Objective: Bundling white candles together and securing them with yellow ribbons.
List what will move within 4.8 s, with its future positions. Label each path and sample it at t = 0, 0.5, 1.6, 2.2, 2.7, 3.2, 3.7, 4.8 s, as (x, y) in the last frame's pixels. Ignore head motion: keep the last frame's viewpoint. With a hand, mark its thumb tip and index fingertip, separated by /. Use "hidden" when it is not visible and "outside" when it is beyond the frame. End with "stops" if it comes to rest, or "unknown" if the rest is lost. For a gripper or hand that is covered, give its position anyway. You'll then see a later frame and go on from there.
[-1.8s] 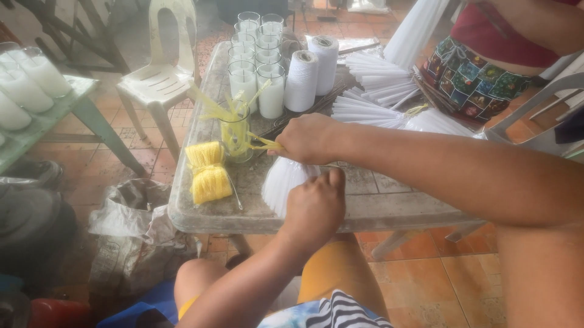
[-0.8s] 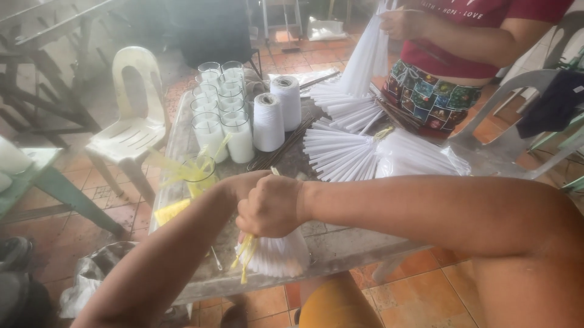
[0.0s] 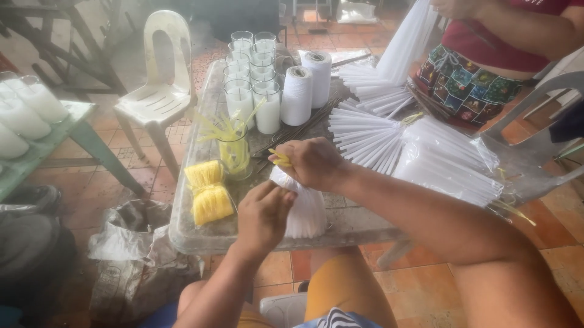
bagged white candle bundle: (304, 208) (278, 194) (311, 197) (298, 198) (294, 195) (296, 197) (302, 200) (300, 203)
yellow ribbon tie: (281, 159) (270, 161) (280, 193) (294, 168) (314, 142) (307, 134) (318, 134) (300, 143)
left hand: (295, 193)/(290, 202) (335, 183)/(322, 191) (331, 151)/(327, 158) (281, 137)/(293, 149) (275, 136)/(288, 153) (289, 149)/(293, 162) (299, 158)/(295, 163) (293, 159)/(297, 157)
right hand: (277, 159)/(286, 160) (271, 161)/(292, 161) (281, 170)/(292, 170) (278, 158)/(294, 153) (290, 138)/(300, 152) (286, 136)/(301, 156) (291, 138)/(304, 160) (304, 186)/(313, 186)

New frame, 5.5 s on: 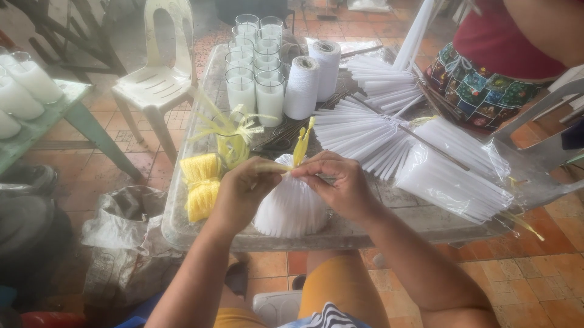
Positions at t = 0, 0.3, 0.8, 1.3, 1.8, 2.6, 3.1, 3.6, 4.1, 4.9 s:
bagged white candle bundle: (290, 206) (290, 206) (285, 210) (286, 208) (288, 210) (275, 206) (277, 206) (286, 206) (286, 204) (287, 219)
left hand: (281, 177)/(286, 169) (288, 183)/(289, 170) (288, 178)/(294, 175) (294, 172)/(294, 166) (291, 178)/(286, 176) (279, 167)/(287, 170) (281, 172)/(286, 173) (284, 159)/(281, 162) (281, 177)/(275, 180) (301, 188)/(299, 186)
right hand: (299, 175)/(293, 172) (299, 172)/(300, 159) (296, 176)/(303, 170) (300, 176)/(309, 168) (290, 178)/(314, 176) (287, 181)/(294, 174) (292, 178)/(294, 183) (297, 181)/(298, 186) (304, 175)/(307, 179) (298, 176)/(343, 142)

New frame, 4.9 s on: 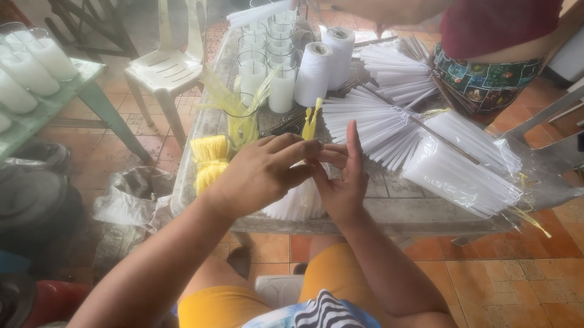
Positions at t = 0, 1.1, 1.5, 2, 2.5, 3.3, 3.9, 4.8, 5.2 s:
bagged white candle bundle: (297, 199) (297, 186) (297, 184) (295, 185) (301, 182) (306, 184) (302, 187) (295, 200) (281, 186)
yellow ribbon tie: (309, 128) (309, 133) (309, 133) (308, 135) (311, 138) (315, 143) (310, 136) (308, 130) (319, 134)
left hand: (312, 169)/(311, 166) (300, 159)/(303, 163) (301, 162)/(302, 161) (302, 162)/(299, 157) (290, 151)/(283, 150) (296, 160)/(303, 154) (301, 155)/(287, 156) (304, 163)/(309, 161) (224, 162)/(229, 154)
right hand: (309, 158)/(357, 124) (307, 157)/(323, 153) (313, 176)/(309, 160) (314, 169)/(321, 173) (344, 178)/(343, 186) (325, 169)/(323, 173) (329, 157)/(326, 166) (303, 164)/(303, 153) (311, 158)/(311, 152)

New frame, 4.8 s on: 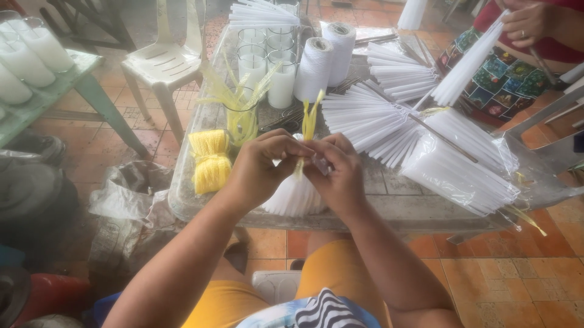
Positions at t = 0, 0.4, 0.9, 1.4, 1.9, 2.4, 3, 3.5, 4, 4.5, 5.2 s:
bagged white candle bundle: (296, 191) (287, 178) (322, 160) (328, 146) (328, 151) (333, 155) stops
yellow ribbon tie: (308, 123) (319, 127) (360, 107) (355, 106) (354, 106) (354, 104) (356, 103) (356, 103) (363, 85) (357, 103) (356, 101)
black-handled scissors: (286, 123) (286, 123) (286, 123) (294, 113) (268, 163) (276, 197) (293, 211) (291, 188) (357, 110) (314, 136) (322, 173)
left hand: (304, 155)/(309, 153) (222, 154)/(228, 146) (302, 191)/(301, 156) (289, 141)/(290, 135) (267, 201)/(267, 197) (259, 229)/(261, 232) (273, 259)/(270, 264) (307, 195)/(297, 167) (351, 122)/(349, 105) (321, 186)/(326, 162) (318, 208)/(317, 205)
right hand: (303, 158)/(303, 146) (311, 151)/(312, 145) (352, 125)/(356, 122) (352, 127)/(357, 124) (360, 131)/(364, 128) (365, 144)/(391, 124) (285, 194)/(279, 204) (351, 182)/(352, 170) (349, 141)/(360, 122) (358, 133)/(361, 132) (365, 130)/(374, 133)

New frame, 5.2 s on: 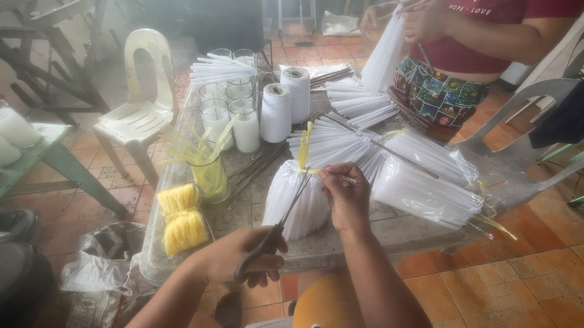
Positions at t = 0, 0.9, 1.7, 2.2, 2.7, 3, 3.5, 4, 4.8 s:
black-handled scissors: (278, 228) (297, 201) (239, 221) (249, 222) stops
short yellow ribbon piece: hidden hidden (325, 206) (286, 239) (231, 240) (82, 239) (101, 163) hidden hidden
left hand: (281, 263)/(283, 258) (303, 240)/(303, 227) (243, 247)/(234, 224) (277, 255)/(275, 231) (206, 243)/(212, 247) (67, 261)/(69, 259) (150, 178)/(150, 176) (212, 147)/(204, 124) (199, 144)/(185, 134)
right hand: (322, 172)/(331, 174) (319, 176)/(328, 178) (330, 203)/(337, 201) (290, 237)/(298, 231) (253, 260)/(245, 232) (176, 246)/(150, 241) (218, 156)/(212, 138) (185, 180)/(162, 146) (321, 231)/(339, 183)

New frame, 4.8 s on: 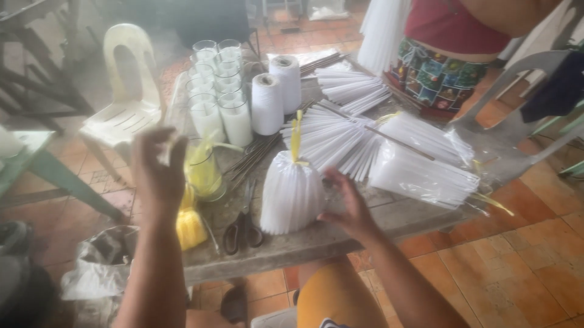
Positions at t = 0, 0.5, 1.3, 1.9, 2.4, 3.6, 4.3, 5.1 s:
bagged white candle bundle: (292, 194) (308, 186) (317, 194) (316, 194) (338, 198) (367, 197) stops
yellow ribbon tie: (296, 139) (304, 149) (324, 151) (313, 124) (320, 133) (341, 143) stops
white candles in clear plastic bag: (422, 176) (422, 176) (422, 176) (422, 176) (422, 176) (422, 176) (426, 172) (486, 177)
left hand: (184, 139)/(168, 130) (316, 217)/(283, 173) (324, 229)/(286, 188) (320, 232)/(283, 188) (341, 217)/(301, 189) (264, 241)/(269, 226) (264, 202)/(265, 193) (261, 197)/(262, 188)
right hand: (314, 218)/(330, 169) (305, 220)/(320, 178) (313, 227)/(323, 181) (330, 216)/(341, 183) (361, 218)/(371, 197) (465, 196)/(470, 202) (473, 205)/(476, 211) (574, 140)/(558, 141)

